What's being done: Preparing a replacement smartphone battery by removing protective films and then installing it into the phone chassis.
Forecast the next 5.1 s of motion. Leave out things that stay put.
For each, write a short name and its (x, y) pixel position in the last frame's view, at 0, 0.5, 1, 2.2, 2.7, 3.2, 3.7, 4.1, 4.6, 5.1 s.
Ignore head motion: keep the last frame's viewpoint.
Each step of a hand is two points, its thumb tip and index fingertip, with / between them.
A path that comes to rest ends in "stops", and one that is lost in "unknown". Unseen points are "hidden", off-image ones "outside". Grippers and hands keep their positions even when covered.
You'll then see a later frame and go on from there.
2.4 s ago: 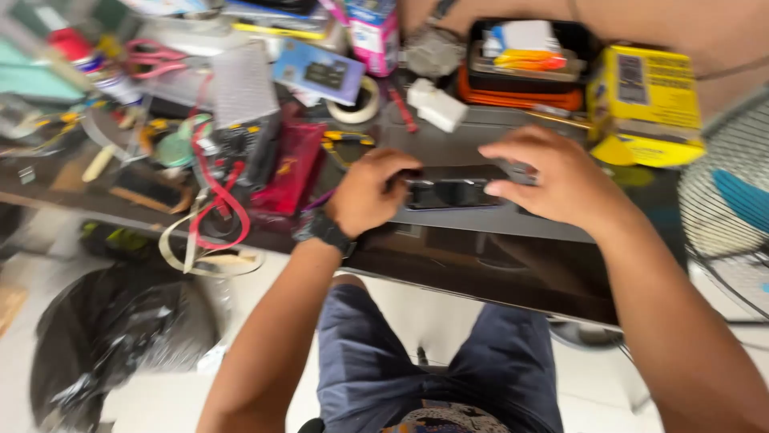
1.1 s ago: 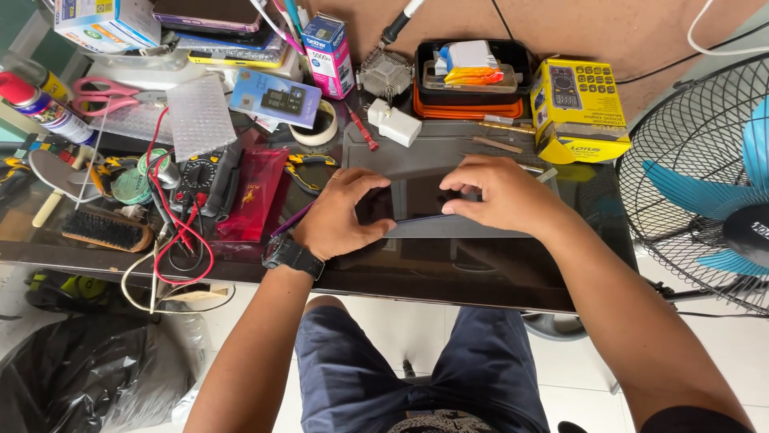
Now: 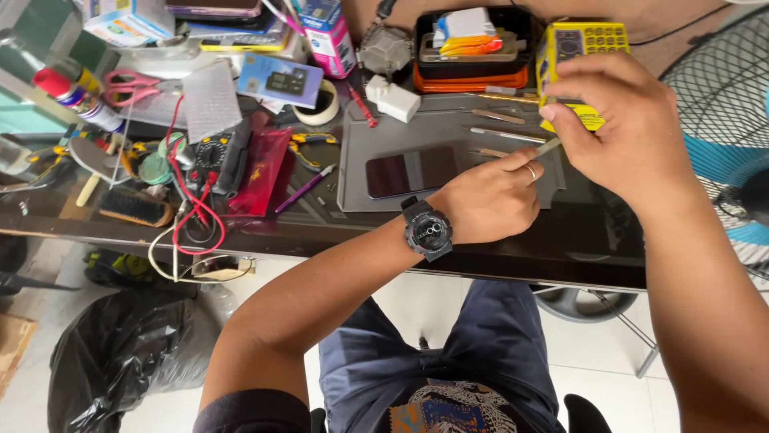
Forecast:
purple-handled precision tool: (304, 189) (304, 189) hidden (464, 137) (483, 176) (449, 191) (435, 179) (430, 179) (423, 181) (420, 181)
left hand: (529, 188)/(512, 207) (521, 172)/(522, 180) (333, 169)/(345, 162) (386, 194)/(388, 145) (383, 199)/(391, 152) (376, 156)/(384, 161) (368, 151)/(374, 147) (371, 151)/(373, 121) stops
right hand: (552, 104)/(552, 93) (523, 90)/(523, 73) (485, 137)/(482, 122) (444, 141)/(437, 143) (460, 180)/(457, 165) (438, 194)/(422, 186) (423, 180)/(409, 175) (423, 176)/(406, 181) (420, 177)/(404, 185) (418, 178)/(415, 189)

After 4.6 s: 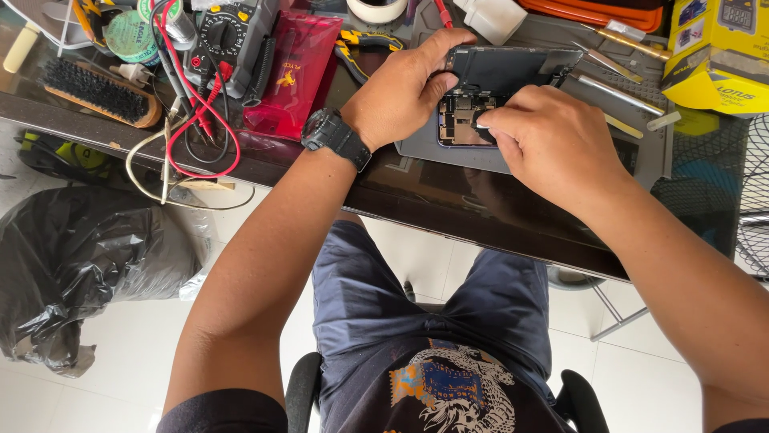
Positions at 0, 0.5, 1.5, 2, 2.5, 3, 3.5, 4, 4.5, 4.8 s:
purple-handled precision tool: (488, 127) (482, 127) (482, 128) hidden hidden hidden hidden hidden (483, 143) (480, 144)
right hand: (510, 127)/(487, 133) (506, 127)/(497, 141) (505, 130)/(490, 139) (492, 125)/(485, 139) (502, 126)/(487, 140) (504, 127)/(491, 143) (499, 126)/(490, 139) (497, 117)/(489, 119) (499, 143)/(462, 126) (494, 143)/(465, 128)

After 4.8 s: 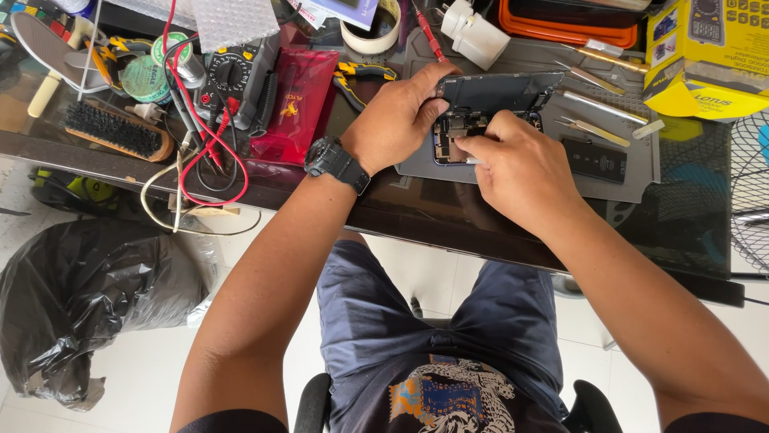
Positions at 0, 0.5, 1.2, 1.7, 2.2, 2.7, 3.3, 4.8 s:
dark smartphone: (482, 125) (482, 123) (483, 135) (484, 138) (483, 137) (468, 136) (467, 139) (471, 134)
purple-handled precision tool: (476, 161) (478, 156) (569, 30) (512, 46) (552, 49) stops
left hand: (437, 104)/(458, 75) (439, 103)/(459, 76) (451, 106)/(468, 89) (440, 155)/(467, 122) (439, 162)/(464, 122) (439, 163)/(469, 118) (442, 163)/(468, 118) (389, 71)/(395, 57)
right hand: (489, 160)/(460, 147) (487, 157)/(469, 150) (573, 45)/(553, 29) (520, 48)/(514, 48) (533, 99)/(522, 88) (498, 139)/(489, 116) (491, 145)/(482, 125) (485, 137)/(477, 123)

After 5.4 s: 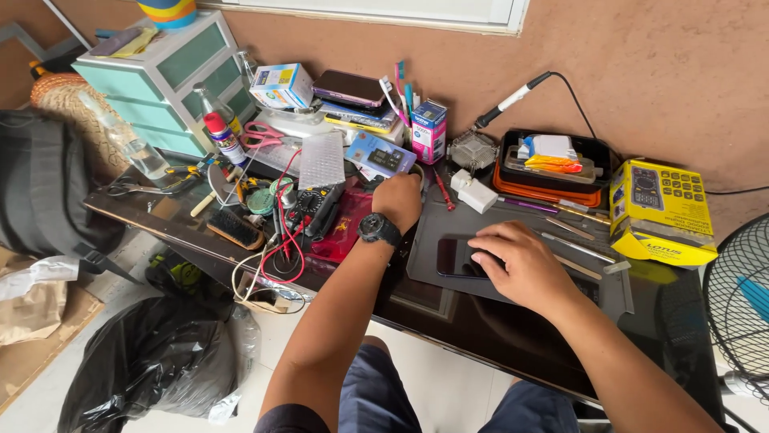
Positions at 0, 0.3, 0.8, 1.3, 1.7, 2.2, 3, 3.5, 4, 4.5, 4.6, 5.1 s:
roll of masking tape: (415, 178) (417, 179) (421, 195) (441, 206) (442, 208) (443, 210) (439, 209) (439, 208) (439, 202) (427, 181) (427, 182) (436, 202)
black and purple phone battery: (589, 290) (589, 290) (589, 290) (562, 279) (573, 264) (586, 245) (578, 221) (577, 224) (575, 232) (568, 230) (565, 231) (527, 242)
left hand: (407, 191)/(411, 195) (413, 176)/(410, 175) (409, 169)/(402, 193) (428, 177)/(412, 206) (431, 177)/(414, 208) (432, 181)/(419, 210) (430, 181)/(417, 206) (429, 181)/(420, 206) (426, 178)/(423, 195) (434, 182)/(419, 186) (433, 184)/(424, 185) (393, 230)/(396, 209)
right hand: (478, 256)/(471, 247) (476, 256)/(470, 247) (523, 219)/(511, 211) (571, 276)/(554, 268) (578, 278)/(572, 267) (587, 236)/(580, 233) (578, 220)/(573, 212) (578, 225)/(574, 219) (557, 228)/(563, 216) (558, 227)/(564, 220) (558, 229)/(563, 224) (533, 239)/(535, 228)

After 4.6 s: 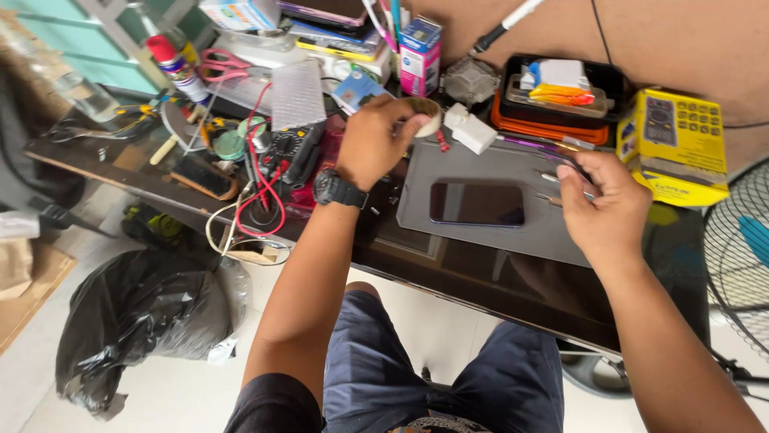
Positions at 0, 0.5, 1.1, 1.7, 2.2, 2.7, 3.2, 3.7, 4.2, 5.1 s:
roll of masking tape: (419, 117) (431, 144) stops
black and purple phone battery: (574, 171) (535, 182) (412, 205) (553, 199) (562, 205) (565, 209) (573, 238) stops
blue battery box: (362, 93) (362, 93) (362, 93) (377, 99) (382, 109) (424, 124) (553, 188) (537, 200) (515, 205) (518, 225)
left hand: (427, 119)/(416, 120) (382, 173)/(384, 149) (334, 213)/(319, 190) (377, 120)/(359, 93) (380, 108)/(367, 91) (399, 126)/(411, 99) (510, 169)/(545, 152) (500, 179)/(543, 168) (493, 207)/(527, 178) (479, 203)/(507, 208)
right hand: (565, 169)/(571, 163) (536, 180)/(539, 168) (419, 205)/(413, 197) (553, 200)/(548, 190) (560, 205)/(556, 196) (572, 209)/(567, 204) (613, 223)/(605, 215) (571, 216)/(584, 205) (545, 223)/(555, 215) (550, 239)/(546, 252)

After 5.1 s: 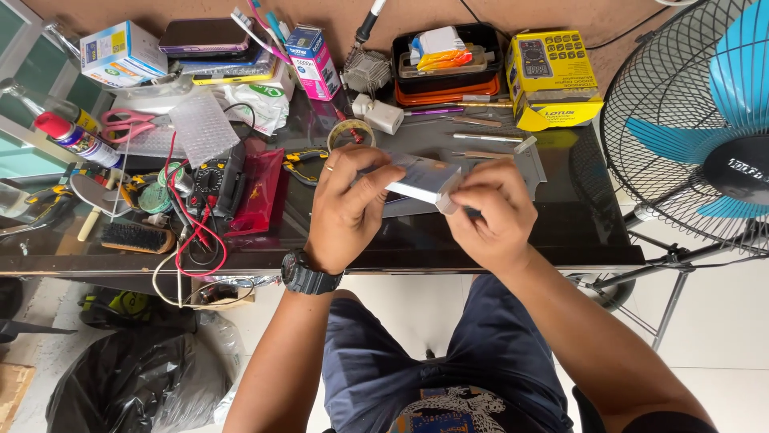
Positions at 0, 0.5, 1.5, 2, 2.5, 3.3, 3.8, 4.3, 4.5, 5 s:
blue battery box: (421, 182) (401, 136) (304, 122) (287, 134) stops
silver battery pouch with yellow label: hidden hidden (411, 155) (421, 109) (439, 117) (426, 122) (430, 119) (430, 105) (420, 102) (428, 104)
left hand: (388, 174)/(408, 170) (430, 158)/(429, 161) (305, 163)/(313, 127) (407, 92)/(417, 66) (420, 109)/(429, 113) (429, 116)/(425, 121) (429, 125)/(427, 120) (416, 122)/(398, 93) (391, 102)/(389, 79) (389, 105)/(387, 98)
right hand: (453, 185)/(452, 198) (457, 161)/(441, 163) (438, 159)/(437, 119) (430, 117)/(438, 53) (464, 92)/(459, 86) (445, 98)/(448, 70) (435, 128)/(443, 117) (479, 78)/(463, 98) (468, 102)/(456, 89) (472, 108)/(462, 90)

